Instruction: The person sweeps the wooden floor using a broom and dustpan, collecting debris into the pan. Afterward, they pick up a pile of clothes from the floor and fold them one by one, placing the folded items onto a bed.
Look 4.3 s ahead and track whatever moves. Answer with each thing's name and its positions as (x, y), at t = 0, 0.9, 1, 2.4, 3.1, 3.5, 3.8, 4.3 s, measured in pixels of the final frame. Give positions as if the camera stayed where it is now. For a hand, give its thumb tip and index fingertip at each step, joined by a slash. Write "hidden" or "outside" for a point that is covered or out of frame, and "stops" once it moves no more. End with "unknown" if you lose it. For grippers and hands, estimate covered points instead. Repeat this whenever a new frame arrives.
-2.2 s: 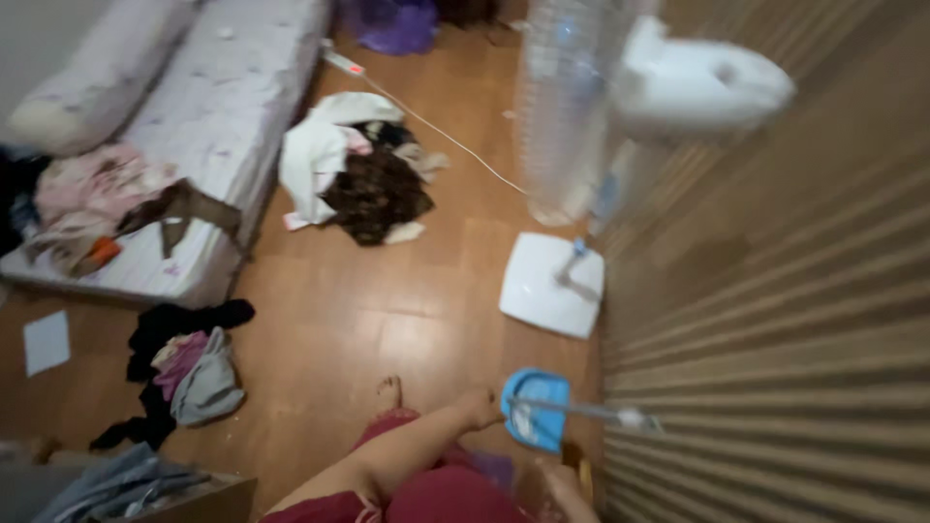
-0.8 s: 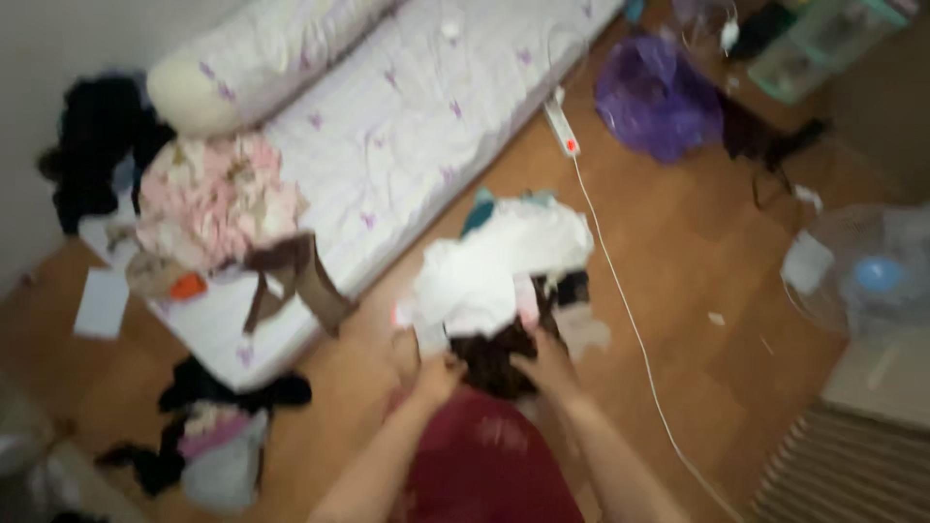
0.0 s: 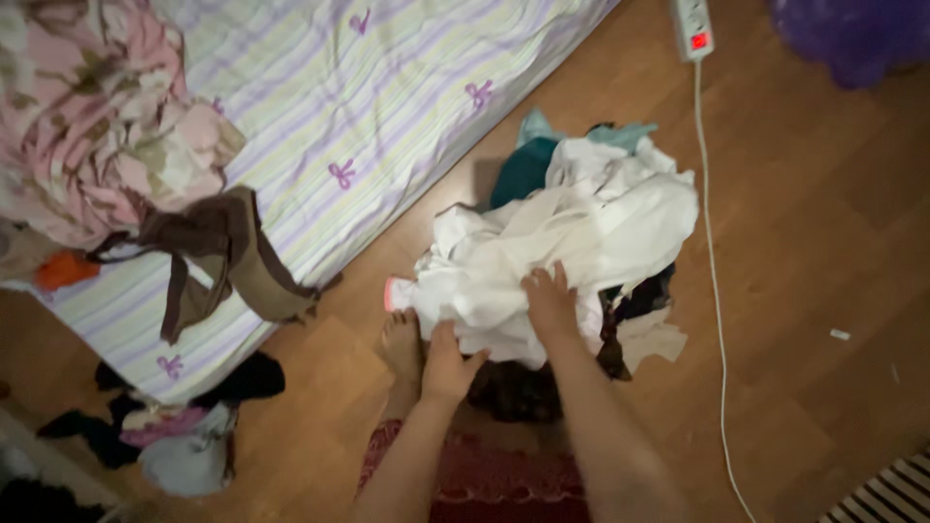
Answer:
white garment: (530, 261) (162, 47) (284, 79) stops
white long-sleeved shirt: (610, 167) (610, 167) (610, 167) (542, 274) (534, 26) (629, 249) stops
pale pink garment with coral cuffs: (581, 320) (581, 320) (581, 320) (581, 320) (581, 320) (565, 286) (578, 284) (673, 303)
left hand: (487, 350)/(454, 317) (299, 83)/(215, 56) (351, 180)/(287, 156) (543, 237)/(527, 181) outside (563, 309)/(541, 251) (588, 334)/(540, 265) (641, 296)/(650, 257)
right hand: (527, 300)/(522, 275) (351, 169)/(418, 79) (461, 259)/(498, 207) (561, 290)/(559, 255) (701, 54)/(711, 20) (589, 322)/(633, 307) (606, 340)/(624, 326) (624, 320)/(656, 295)

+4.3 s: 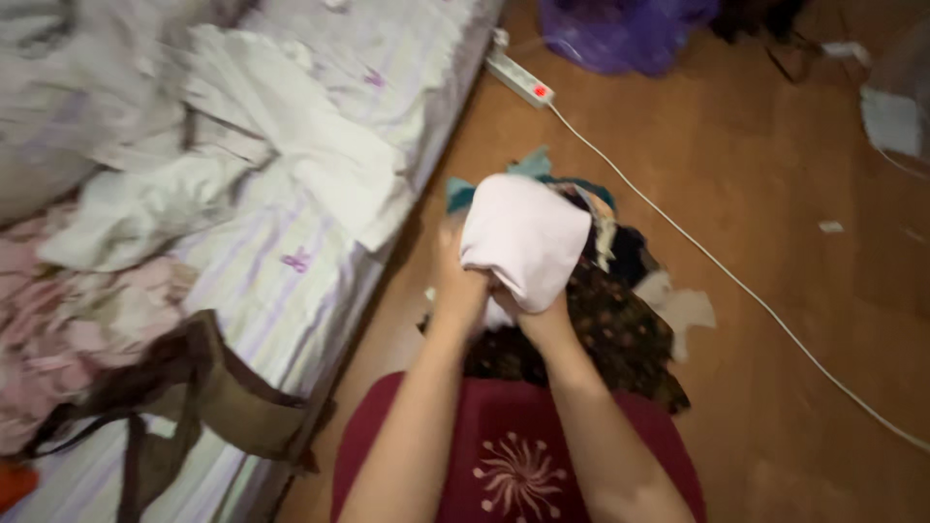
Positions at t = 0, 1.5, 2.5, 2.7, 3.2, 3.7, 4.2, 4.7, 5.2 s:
pale pink garment with coral cuffs: (523, 240) (327, 173) stops
dark brown floral garment: (610, 341) (488, 227) (207, 126) (94, 241) stops
large beige garment: (679, 309) (679, 309) (679, 309) (508, 295) (490, 270) (427, 276) (470, 346) (161, 146) (172, 212)
left hand: (487, 243)/(480, 215) (435, 194)/(433, 152) (165, 104)/(183, 89) (314, 197)/(310, 180) (517, 316)/(478, 267) (415, 269)/(388, 246) (485, 270)/(469, 256) (232, 133)/(203, 128) (489, 337)/(443, 280)
right hand: (497, 272)/(506, 241) (495, 329)/(539, 205) (534, 260)/(548, 230) (524, 305)/(548, 266) (580, 241)/(556, 218) (540, 278)/(544, 264) (495, 309)/(495, 289) (524, 315)/(562, 283) (519, 301)/(528, 284)

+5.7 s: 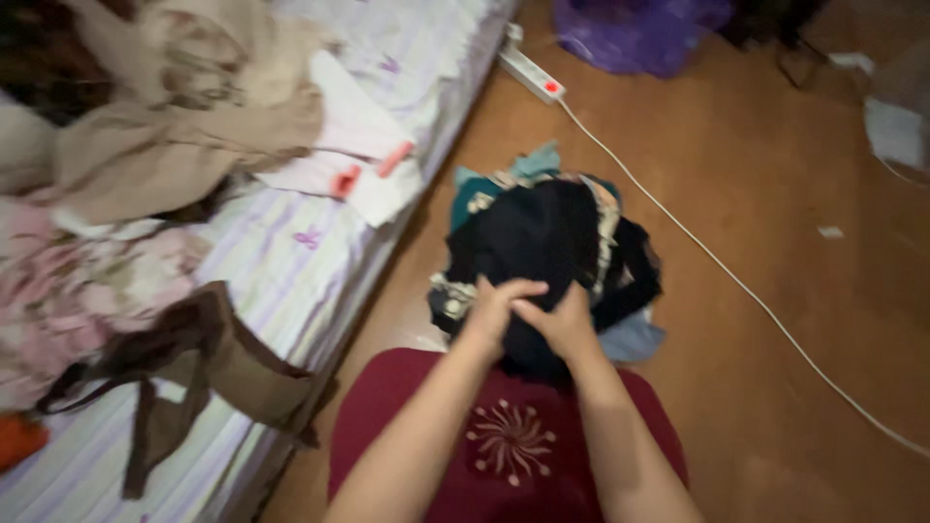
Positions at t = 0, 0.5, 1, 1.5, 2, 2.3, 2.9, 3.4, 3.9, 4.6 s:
black garment: (523, 276) (147, 44) (152, 51) stops
black garment: (570, 211) (570, 211) (527, 233) (526, 287) (463, 214) outside outside outside outside hidden
cream and grey patterned garment: (453, 301) (453, 301) (453, 301) (453, 301) (453, 301) (531, 245) (488, 282) (480, 284) (543, 194) outside
left hand: (537, 288)/(520, 260) (200, 78)/(202, 85) (478, 304)/(455, 289) (519, 259)/(513, 230) (418, 170)/(418, 160) (329, 179)/(349, 163) (500, 284)/(489, 266) (450, 243)/(454, 238) (495, 228)/(498, 220) (325, 231)/(352, 233)
right hand: (513, 303)/(527, 266) (600, 229)/(593, 224) (532, 268)/(536, 258) (556, 274)/(554, 249) (551, 232)/(537, 218) (545, 263)/(550, 252) (523, 346)/(530, 349) (487, 317)/(511, 280) (558, 227)/(584, 209) (518, 241)/(515, 238)

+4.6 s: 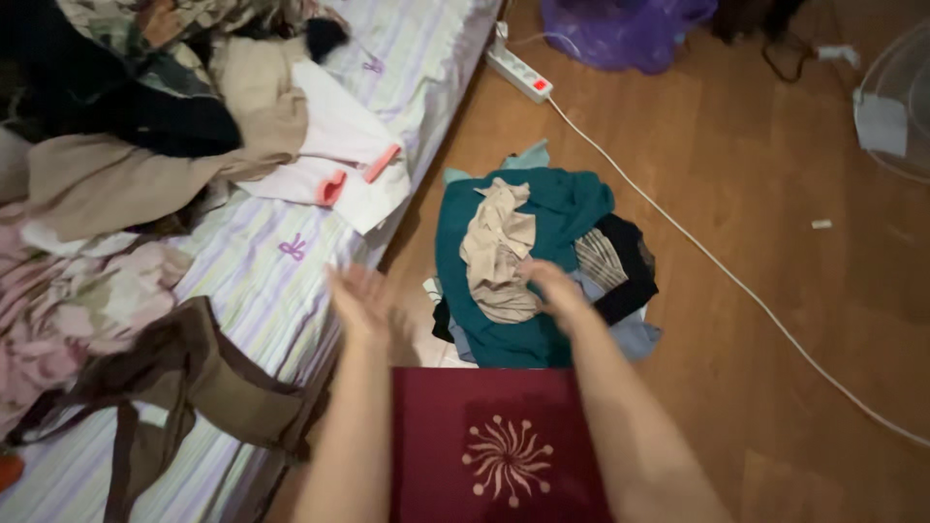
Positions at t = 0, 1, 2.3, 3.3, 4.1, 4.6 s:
small beige garment: (498, 250) (529, 316) (157, 33) stops
teal and mint clothes: (545, 240) (545, 240) (528, 290) (517, 289) (328, 139) (328, 139)
blue shirt with plaid trim: (610, 298) (610, 298) (610, 298) (610, 298) (550, 288) (550, 288)
left hand: (328, 268)/(357, 266) (515, 300)/(522, 290) (528, 331)/(520, 292) (435, 235)/(449, 223) (461, 308)/(468, 308) (476, 310)/(482, 309)
right hand: (526, 269)/(522, 264) (521, 307)/(521, 290) (545, 327)/(559, 313) (574, 291)/(563, 284) (558, 300)/(573, 293) (582, 298)/(595, 290)

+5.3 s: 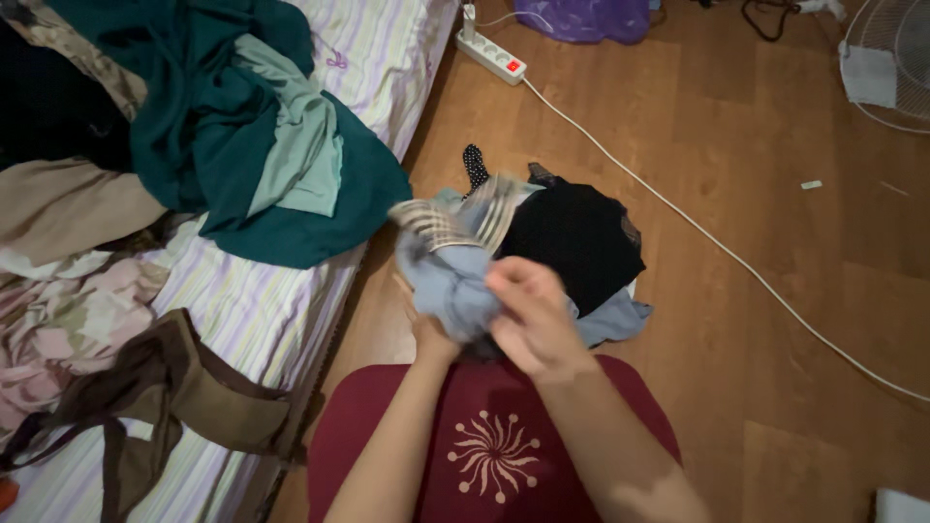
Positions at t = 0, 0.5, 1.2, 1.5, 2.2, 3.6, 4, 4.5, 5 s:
blue shirt with plaid trim: (462, 269) (545, 270) (433, 205) (186, 16) stops
black top: (570, 244) (570, 244) (570, 244) (570, 244) (528, 251) (251, 85) (22, 86) stops
black polka dot garment: (474, 166) (474, 166) (474, 166) (474, 166) (474, 166) (474, 166) (474, 166) (459, 207) (505, 357)
white sock: hidden hidden hidden hidden hidden hidden hidden (494, 239) (567, 316)
left hand: (476, 309)/(412, 271) (520, 285)/(466, 230) (325, 190)/(328, 181) (132, 127)/(91, 95) (422, 303)/(427, 298) (176, 115)/(189, 111) (316, 264)/(335, 258) (429, 301)/(404, 278) (497, 290)/(492, 251)
right hand: (499, 282)/(498, 280) (546, 287)/(546, 265) (498, 235)/(458, 225) (537, 223)/(520, 229) (537, 274)/(537, 280) (513, 195)/(482, 186) (503, 284)/(510, 277) (460, 273)/(464, 273) (510, 265)/(483, 269)

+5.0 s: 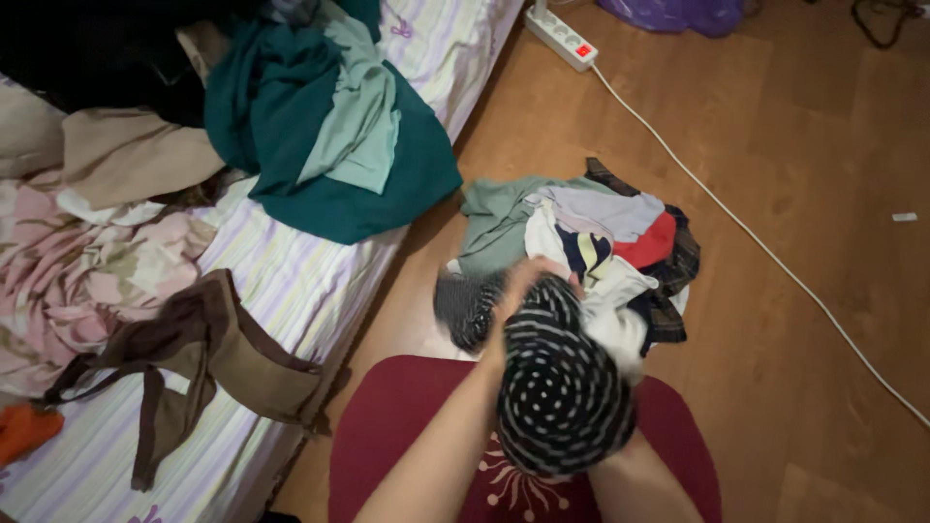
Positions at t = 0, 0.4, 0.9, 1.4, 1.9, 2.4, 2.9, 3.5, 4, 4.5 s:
black polka dot garment: (552, 378) (514, 314) (595, 274) (442, 150) (161, 129) stops
white sock: (618, 337) (513, 414) (444, 333) (444, 333) (444, 333) (452, 287) (462, 269) (470, 273) hidden hidden
white sock: (610, 279) (610, 279) (610, 279) (610, 279) (610, 279) (610, 279) (610, 279) (610, 279) (558, 274) (447, 280)
left hand: (544, 300)/(543, 259) (503, 283)/(517, 274) (548, 325)/(523, 279) (398, 202)/(426, 171) (402, 280)/(422, 277) (467, 272)/(470, 263) (437, 249)/(441, 253) (481, 282)/(467, 269) (341, 149)/(253, 129) (509, 296)/(512, 292)
right hand: (561, 276)/(532, 278) (549, 284)/(541, 263) (632, 268)/(627, 242) (546, 210)/(507, 151) (488, 320)/(493, 316) (496, 265)/(506, 277) (530, 297)/(537, 267) (477, 321)/(470, 304) (557, 317)/(567, 299) (536, 283)/(529, 291)

